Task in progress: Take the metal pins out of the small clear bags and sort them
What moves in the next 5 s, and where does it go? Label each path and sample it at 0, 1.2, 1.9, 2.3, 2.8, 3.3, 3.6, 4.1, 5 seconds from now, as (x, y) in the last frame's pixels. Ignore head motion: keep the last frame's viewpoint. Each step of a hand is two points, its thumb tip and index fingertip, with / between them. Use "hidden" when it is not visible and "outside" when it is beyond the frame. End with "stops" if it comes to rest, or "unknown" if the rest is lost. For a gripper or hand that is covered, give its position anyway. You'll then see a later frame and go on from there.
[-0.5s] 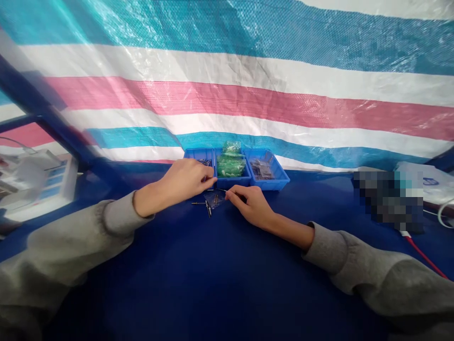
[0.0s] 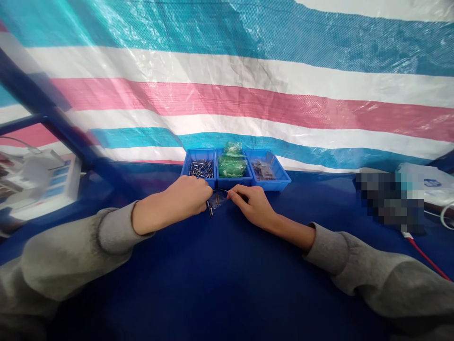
left hand: (202, 201)/(201, 201) (225, 192)/(224, 194) (226, 191)/(223, 198) (224, 188)/(222, 196) stops

